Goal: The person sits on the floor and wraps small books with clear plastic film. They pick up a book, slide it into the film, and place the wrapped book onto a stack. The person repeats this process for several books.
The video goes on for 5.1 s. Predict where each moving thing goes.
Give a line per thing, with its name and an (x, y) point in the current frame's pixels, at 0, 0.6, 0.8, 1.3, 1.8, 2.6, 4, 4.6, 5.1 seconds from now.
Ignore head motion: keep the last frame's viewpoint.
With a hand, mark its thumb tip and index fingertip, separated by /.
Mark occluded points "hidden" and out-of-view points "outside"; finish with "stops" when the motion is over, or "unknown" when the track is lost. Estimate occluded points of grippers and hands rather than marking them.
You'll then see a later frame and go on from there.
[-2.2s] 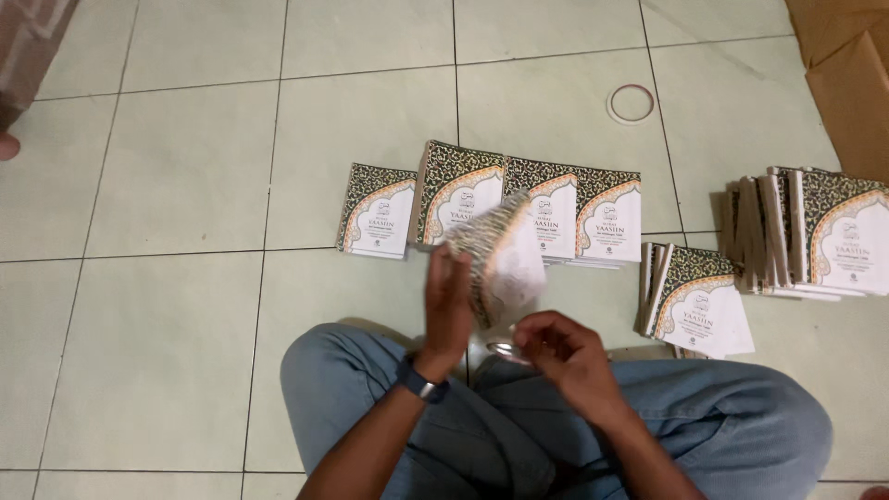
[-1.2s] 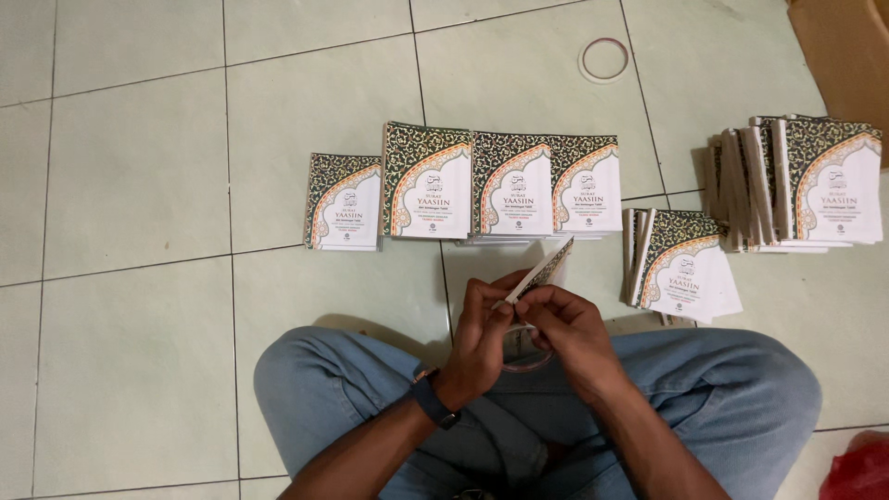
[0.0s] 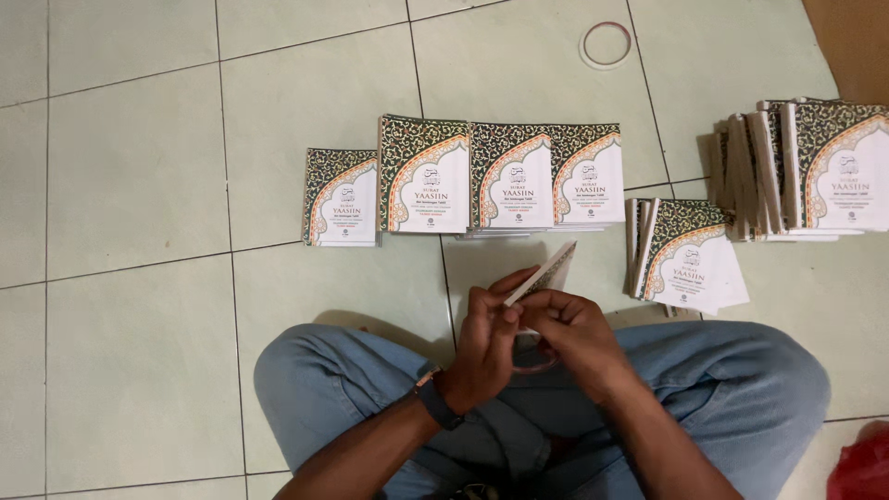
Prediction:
Yaasiin booklet with green patterned cover: (539, 282) (513, 270) (503, 263) (500, 258) (485, 252) (500, 259) (468, 241) (479, 246) (499, 237)
thin roll of white tape: (532, 351) (530, 345) (528, 354) (513, 359) (509, 354) (505, 354) (502, 372) (517, 337) hidden
left hand: (511, 316)/(514, 311) (495, 294)/(498, 297) (489, 291)/(491, 285) (464, 281)/(474, 281) (456, 281)/(458, 284) (447, 267)/(451, 271) (419, 272)/(443, 260) (415, 252)/(430, 255) (430, 248)/(438, 228)
right hand: (522, 317)/(514, 320) (519, 320)/(505, 300) (510, 325)/(499, 297) (512, 317)/(503, 279) (511, 324)/(500, 279) (493, 326)/(483, 343) (489, 333)/(477, 350) (508, 320)/(496, 328) (517, 320)/(510, 325)

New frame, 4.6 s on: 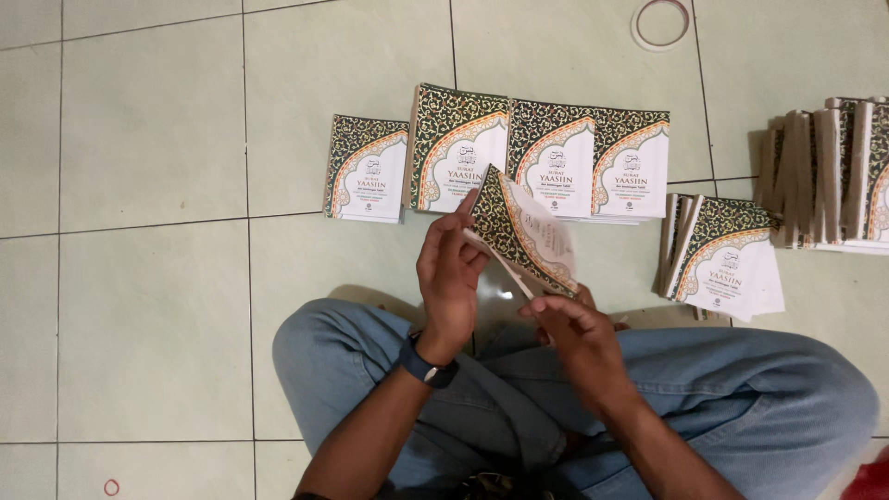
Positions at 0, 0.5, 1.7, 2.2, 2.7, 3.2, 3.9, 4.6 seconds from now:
Yaasiin booklet with green patterned cover: (522, 233) (538, 224) (525, 208) (542, 239) (543, 233) (546, 236) (518, 208) (519, 210)
thin roll of white tape: (547, 331) hidden (563, 357) (610, 386) (591, 419) (606, 384) (601, 362) (580, 330)
left hand: (453, 234)/(469, 238) (464, 230)/(473, 210) (464, 270)/(499, 224) (474, 268)/(490, 242) (486, 279)/(507, 252) (471, 270)/(492, 254) (438, 253)/(453, 240) (438, 253)/(451, 238)
right hand: (540, 312)/(525, 319) (548, 313)/(539, 316) (570, 334)/(558, 344) (569, 328)/(564, 353) (557, 358)/(551, 377) (568, 328)/(558, 347) (582, 307)/(568, 319) (573, 301)/(571, 298)

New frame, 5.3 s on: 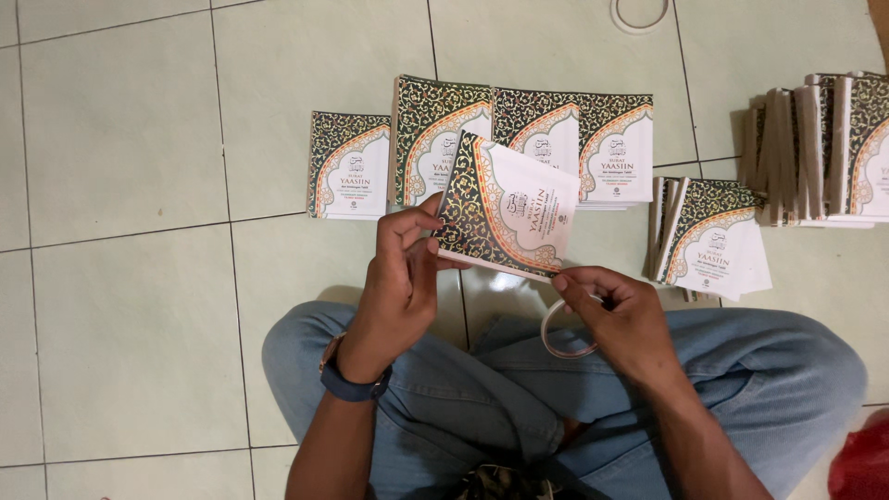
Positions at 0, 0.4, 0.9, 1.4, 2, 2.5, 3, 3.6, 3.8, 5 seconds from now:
Yaasiin booklet with green patterned cover: (506, 206) (506, 207) (500, 206) (522, 198) (491, 203) (502, 202) (491, 215) (706, 230) (712, 234) (698, 234)
thin roll of white tape: (572, 326) (572, 329) (558, 320) (564, 306) (552, 305) (562, 304) (592, 285) hidden hidden (505, 316)
left hand: (425, 252)/(434, 235) (425, 253)/(433, 232) (413, 245)/(399, 205) (514, 266)/(480, 225) (547, 285)/(500, 239) (546, 289)/(495, 232) (533, 283)/(486, 230) (708, 293)/(677, 230) (689, 298)/(635, 237) (345, 179)/(313, 156)
right hand: (562, 290)/(558, 286) (562, 291)/(556, 286) (565, 296)/(555, 294) (572, 293)/(572, 302) (561, 288)/(551, 282) (552, 292)/(550, 287) (580, 277)/(579, 269) (499, 316)/(510, 309) (510, 321)/(515, 297) (518, 299)/(505, 270)

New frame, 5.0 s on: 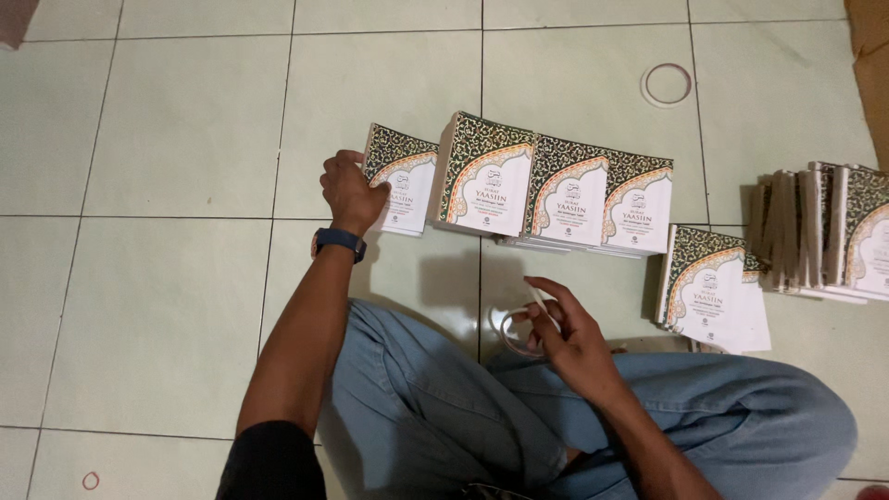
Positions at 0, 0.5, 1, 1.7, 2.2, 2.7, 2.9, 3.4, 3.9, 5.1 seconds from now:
Yaasiin booklet with green patterned cover: (399, 179) (364, 143) (521, 249) (577, 289) (580, 289) (579, 289) (578, 289) (582, 288) (589, 289) (562, 275)
thin roll of white tape: (525, 331) (548, 329) (566, 329) (554, 349) (560, 349) (560, 351) (558, 352) (559, 357) (563, 359) (552, 359)
left hand: (387, 193)/(362, 169) (352, 168)/(319, 162) (477, 252)/(471, 242) (533, 306)/(541, 306) (540, 312)/(545, 310) (537, 316)/(541, 313) (538, 319)/(543, 315) (553, 322)/(557, 317) (568, 320)/(576, 321) (526, 287)/(528, 297)
right hand: (540, 315)/(529, 289) (553, 306)/(536, 293) (551, 327)/(556, 287) (559, 312)/(550, 310) (559, 316)/(551, 317) (559, 317)/(548, 318) (559, 318)/(548, 319) (560, 321)/(551, 325) (558, 326)/(551, 334) (545, 322)/(538, 297)

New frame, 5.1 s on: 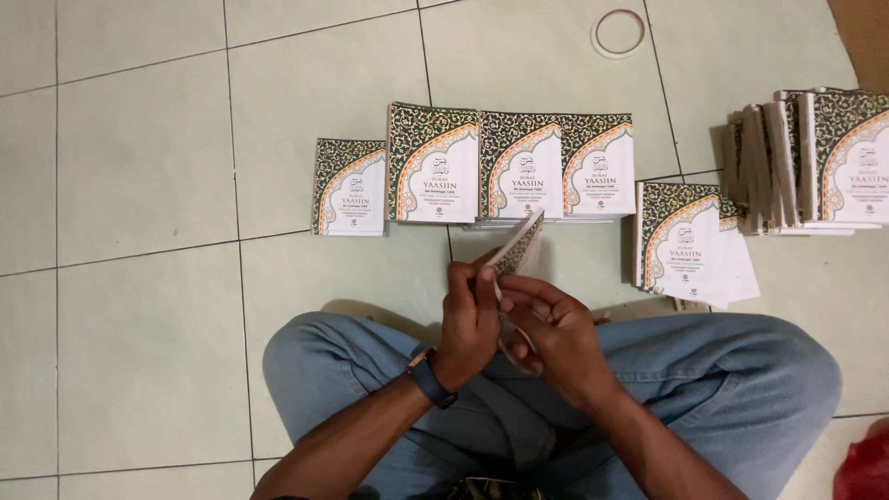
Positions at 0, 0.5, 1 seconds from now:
Yaasiin booklet with green patterned cover: (517, 260) (487, 246) (463, 232)
left hand: (481, 278)/(486, 286) (432, 248)/(439, 264) (387, 236)/(401, 246)
right hand: (506, 311)/(498, 285) (498, 320)/(486, 333) (488, 326)/(483, 349)

